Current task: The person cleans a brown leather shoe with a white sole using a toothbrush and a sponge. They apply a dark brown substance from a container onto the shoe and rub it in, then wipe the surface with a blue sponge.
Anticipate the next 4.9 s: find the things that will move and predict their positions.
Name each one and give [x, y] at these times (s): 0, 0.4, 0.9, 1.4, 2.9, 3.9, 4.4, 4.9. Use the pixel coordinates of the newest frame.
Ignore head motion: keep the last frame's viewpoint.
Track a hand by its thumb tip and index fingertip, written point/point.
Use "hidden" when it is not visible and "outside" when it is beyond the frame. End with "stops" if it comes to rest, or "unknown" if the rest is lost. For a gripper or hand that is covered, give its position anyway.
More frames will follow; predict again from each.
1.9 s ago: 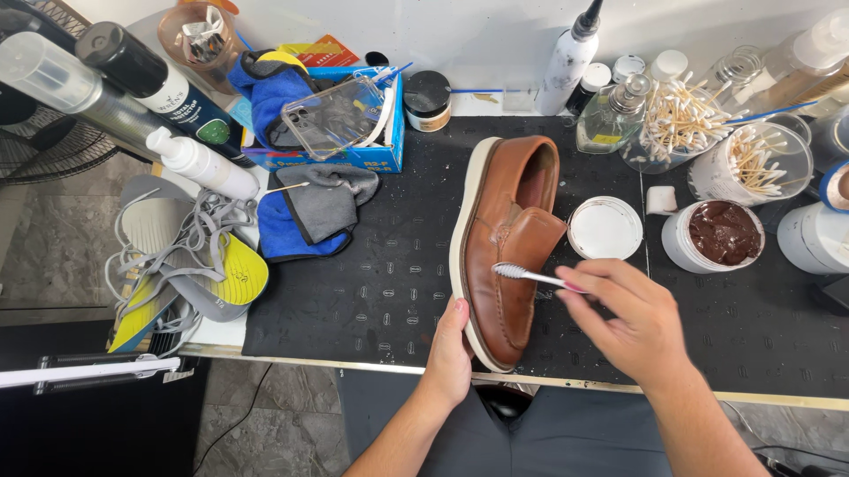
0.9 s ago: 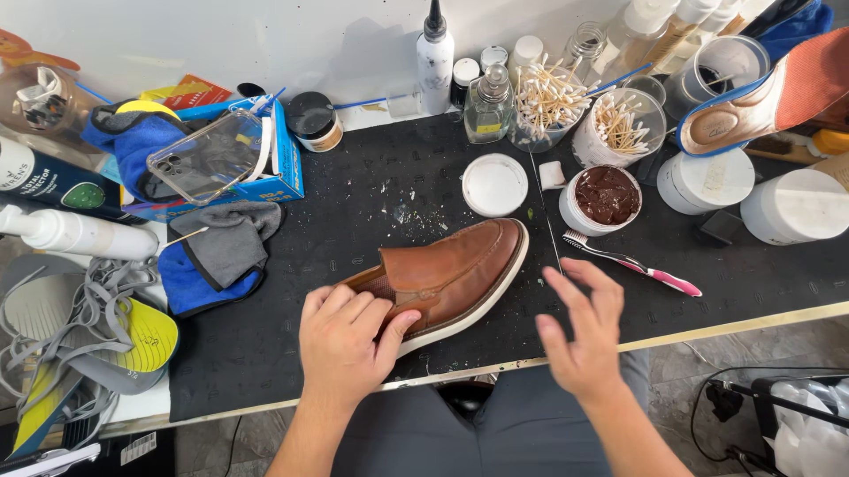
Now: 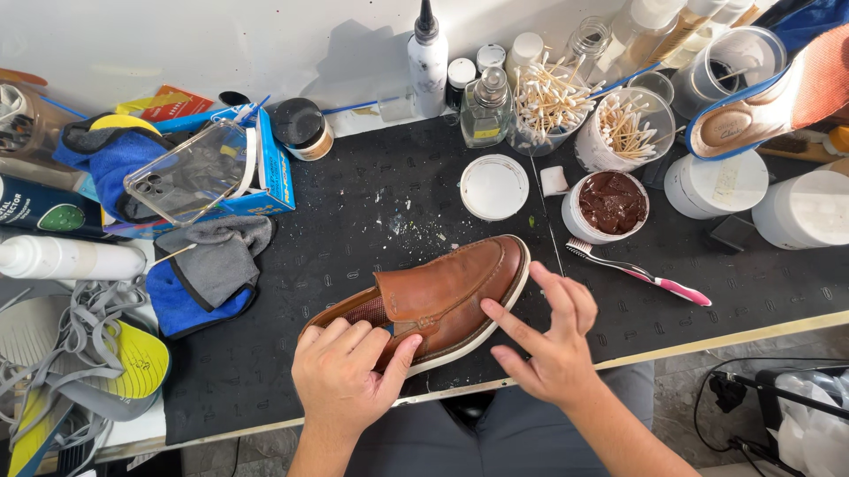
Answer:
brown leather shoe with white sole: [427, 305] [427, 304] [417, 311] [409, 308] [395, 316] stops
small black sponge: [732, 235] [732, 235] [732, 235] [724, 233] [466, 289] [453, 319] [467, 279] [484, 249]
left hand: [417, 335]/[383, 355] [417, 335]/[381, 356] [404, 354]/[378, 361] [396, 354]/[364, 368] [385, 339]/[351, 357] [385, 341]/[352, 358] [388, 345]/[349, 365] [388, 345]/[350, 365]
right hand: [494, 339]/[492, 300] [510, 307]/[507, 274] [688, 253]/[695, 242] [713, 237]/[742, 222] [491, 286]/[477, 275] [484, 303]/[463, 303] [491, 280]/[471, 279] [503, 258]/[484, 251]

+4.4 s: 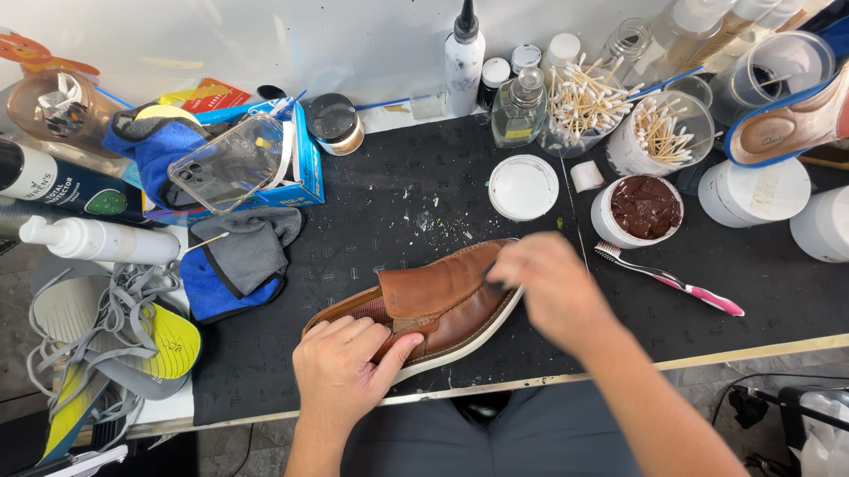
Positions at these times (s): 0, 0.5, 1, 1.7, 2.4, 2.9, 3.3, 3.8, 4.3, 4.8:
small black sponge: [496, 276] [515, 247] [513, 261] [535, 272] [520, 277] [529, 279] [518, 277] [460, 332] [464, 326] [685, 287]
left hand: [419, 337]/[380, 355] [419, 337]/[381, 355] [423, 341]/[383, 362] [427, 345]/[387, 370] [428, 345]/[385, 373] [427, 345]/[383, 368] stops
right hand: [524, 277]/[504, 275] [537, 255]/[519, 248] [534, 267]/[516, 257] [538, 285]/[549, 262] [521, 292]/[529, 270] [527, 293]/[535, 273] [529, 295]/[525, 275] [492, 341]/[466, 326] [494, 323]/[464, 312] [694, 294]/[710, 291]

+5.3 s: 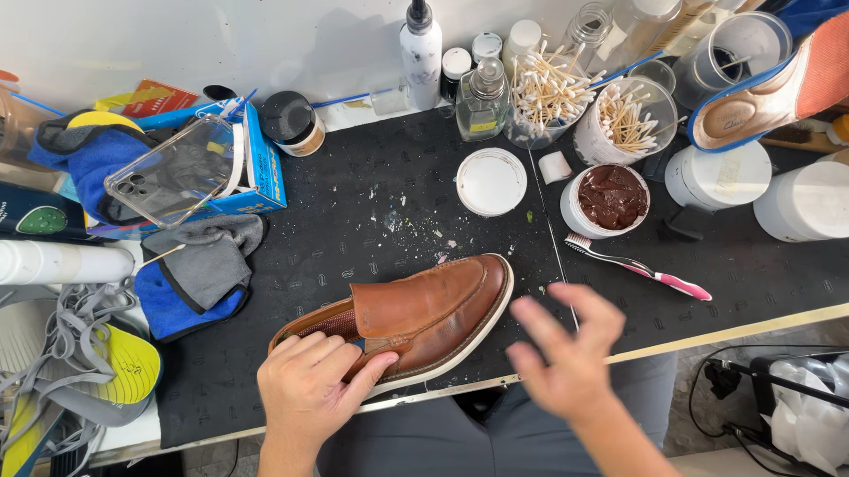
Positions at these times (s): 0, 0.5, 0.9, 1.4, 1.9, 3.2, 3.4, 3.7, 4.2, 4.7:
brown leather shoe with white sole: [403, 321] [402, 320] [402, 317] [406, 321] [409, 324] [416, 330] [423, 329] [416, 327] [420, 307] [424, 307]
left hand: [394, 356]/[346, 378] [391, 352]/[341, 375] [391, 353]/[343, 372] [397, 357]/[350, 379] [401, 375]/[360, 387] [359, 345]/[353, 327] [377, 336]/[366, 324] [388, 338]/[371, 332] [392, 321]/[377, 327] [393, 322]/[378, 324]
right hand: [518, 342]/[528, 307] [464, 368]/[467, 320] [470, 354]/[472, 303] [464, 346]/[470, 305] [486, 355]/[534, 261] [615, 303]/[627, 277] [632, 263]/[647, 227] [614, 244]/[624, 209] [601, 240]/[617, 214] [511, 326]/[511, 289]

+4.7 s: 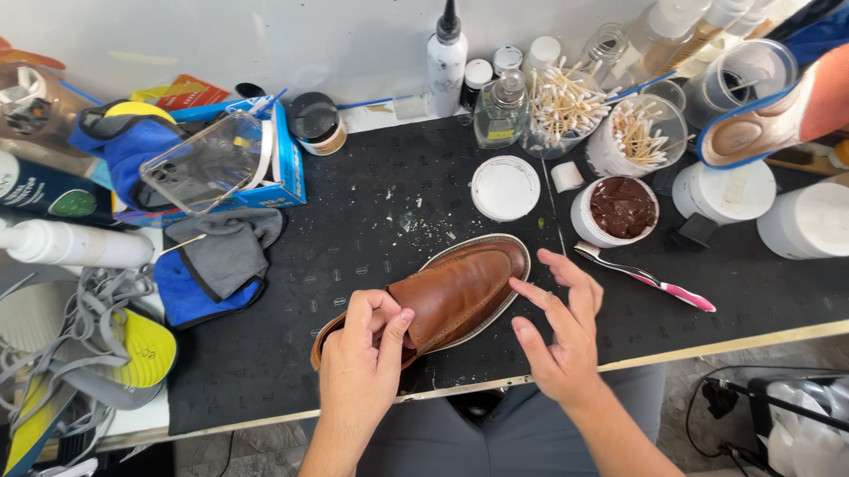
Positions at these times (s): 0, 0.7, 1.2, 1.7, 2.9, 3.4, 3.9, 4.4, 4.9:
brown leather shoe with white sole: [432, 301] [432, 299] [403, 289] [455, 297] [455, 297] [455, 297] [455, 297] [455, 297] [440, 291]
white jar of dark cream: [804, 225] [804, 225] [804, 225] [785, 245] [761, 305] [770, 300] [797, 298] [765, 273] [765, 273]
white screw-on jar lid: [821, 220] [821, 220] [821, 220] [800, 239] [811, 243] [766, 286] [803, 286] [781, 270] [781, 270]
left hand: [405, 311]/[390, 313] [407, 312]/[392, 308] [366, 294]/[344, 287] [443, 309]/[420, 303] outside [836, 337]/[799, 269] outside [777, 370]/[801, 343] [425, 293]/[401, 292]
right hand: [516, 320]/[518, 285] [595, 240]/[706, 184] [780, 301]/outside [765, 262]/outside [747, 325]/outside [791, 322]/outside [808, 318]/outside [780, 324]/outside [505, 306]/[513, 260]

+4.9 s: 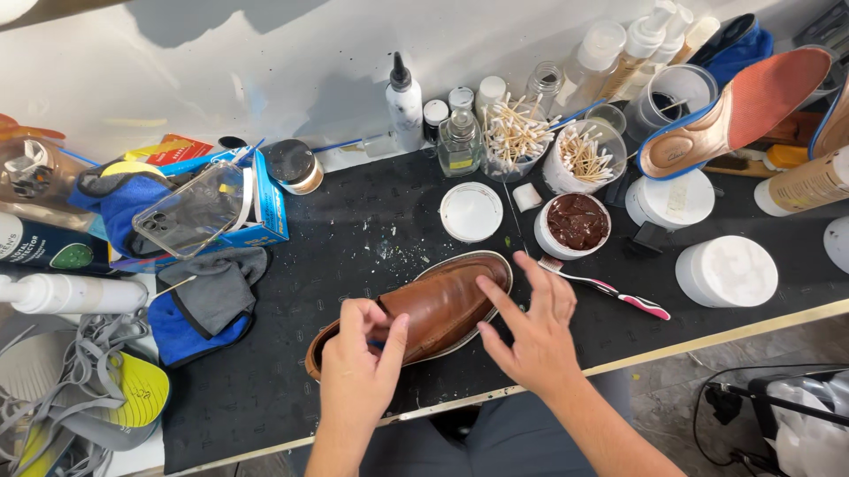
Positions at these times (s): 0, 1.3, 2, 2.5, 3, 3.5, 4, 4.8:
pink and white toothbrush: [604, 288] [604, 288] [609, 293] [631, 253] [630, 255] [527, 309] [526, 301] [506, 319]
left hand: [402, 318]/[380, 318] [405, 321]/[387, 323] [405, 322]/[386, 320] [410, 312]/[392, 308] [413, 325]/[396, 321] [432, 353]/[412, 366] stops
right hand: [482, 324]/[483, 280] [471, 312]/[477, 276] [618, 301]/[616, 284] [641, 267]/[644, 254] [640, 268]/[644, 254] [530, 323]/[534, 304] [523, 316]/[529, 302] [507, 328]/[501, 311]

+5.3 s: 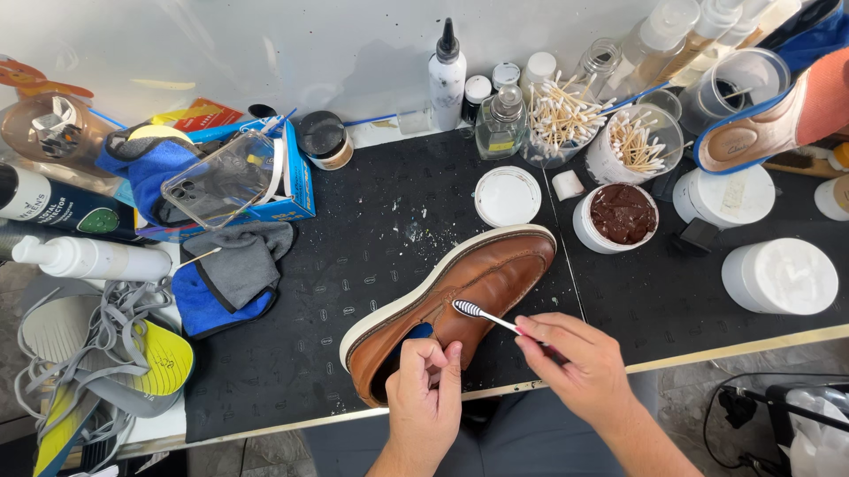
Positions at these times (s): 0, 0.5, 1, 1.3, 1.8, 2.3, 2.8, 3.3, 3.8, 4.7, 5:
brown leather shoe with white sole: [444, 305] [445, 301] [449, 288] stops
pink and white toothbrush: [511, 327] [563, 283] [532, 301] [527, 286] [571, 282] [518, 316] [563, 299] [560, 310] [683, 255] [575, 284] [581, 289]
left hand: [456, 350]/[441, 365] [447, 336]/[437, 345] [433, 304]/[429, 314] [430, 286]/[427, 291] stops
right hand: [530, 336]/[531, 314] [557, 301]/[562, 288] [537, 310]/[541, 296] [539, 298]/[542, 282] [573, 305]/[575, 289] [529, 328]/[533, 315] [570, 320]/[574, 307] [569, 329]/[573, 314] [689, 275]/[700, 264] [586, 301]/[591, 286] [592, 300]/[600, 289]

